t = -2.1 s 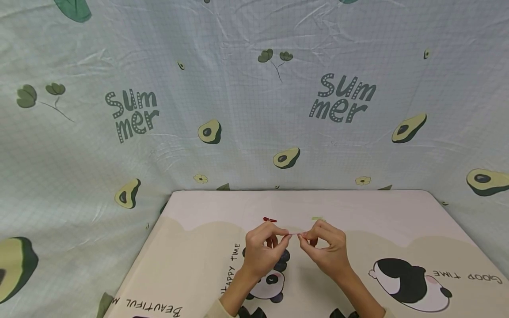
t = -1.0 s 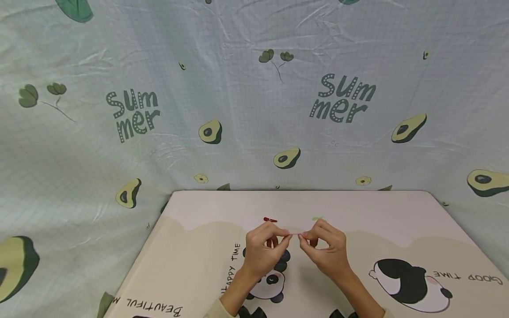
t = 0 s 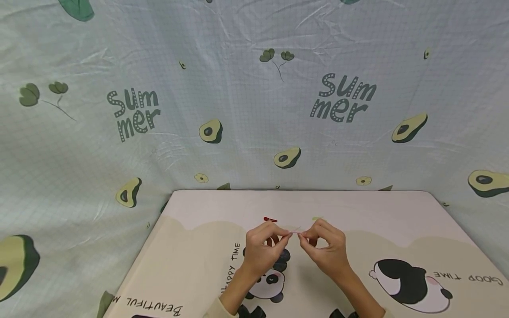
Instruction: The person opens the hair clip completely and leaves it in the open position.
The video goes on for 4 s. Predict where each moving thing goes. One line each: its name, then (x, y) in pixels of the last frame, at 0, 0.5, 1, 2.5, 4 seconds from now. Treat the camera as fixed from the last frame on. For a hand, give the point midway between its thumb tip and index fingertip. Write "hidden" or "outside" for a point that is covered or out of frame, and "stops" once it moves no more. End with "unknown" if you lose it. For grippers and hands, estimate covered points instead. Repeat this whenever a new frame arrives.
pink snap hair clip: (295, 231) (294, 231) (295, 231) (303, 214) (301, 217)
left hand: (287, 235) (286, 234) (288, 233) (294, 214) (289, 204)
right hand: (300, 239) (297, 236) (297, 234) (306, 216) (304, 205)

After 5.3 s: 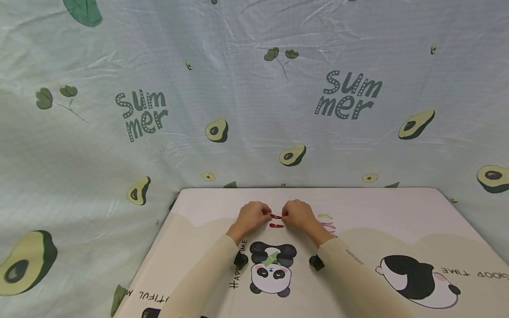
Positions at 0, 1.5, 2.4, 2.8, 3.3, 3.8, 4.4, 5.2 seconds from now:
red snap hair clip: (276, 216) (286, 204) (300, 217) (305, 222) (307, 227) stops
left hand: (268, 216) (277, 204) (293, 216) (296, 220) (298, 227) stops
right hand: (279, 219) (289, 207) (306, 221) (310, 223) (311, 228) (309, 231) stops

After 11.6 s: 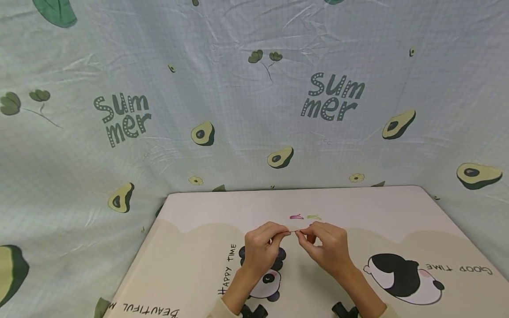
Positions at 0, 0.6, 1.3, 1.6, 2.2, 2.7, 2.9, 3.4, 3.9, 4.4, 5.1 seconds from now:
red snap hair clip: (293, 231) (292, 232) (294, 232) (293, 232) (294, 232) (293, 231) (293, 231) (294, 229) (296, 225) (300, 212) (299, 221)
left hand: (285, 231) (285, 230) (285, 230) (285, 230) (285, 230) (284, 230) (284, 230) (286, 229) (287, 225) (291, 212) (289, 220)
right hand: (297, 235) (297, 235) (297, 237) (297, 236) (297, 236) (296, 237) (295, 237) (298, 234) (301, 230) (304, 217) (303, 224)

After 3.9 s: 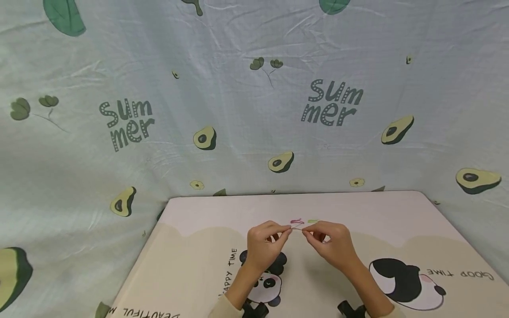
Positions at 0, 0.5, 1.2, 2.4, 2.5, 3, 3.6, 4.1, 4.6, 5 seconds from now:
red snap hair clip: (297, 228) (301, 216) (300, 225) (299, 227) stops
left hand: (288, 228) (291, 216) (290, 224) (289, 228) (289, 227) (277, 214) (258, 223) (257, 233) stops
right hand: (302, 233) (305, 221) (304, 228) (302, 229) (302, 226) (296, 211) (270, 226) (268, 235) stops

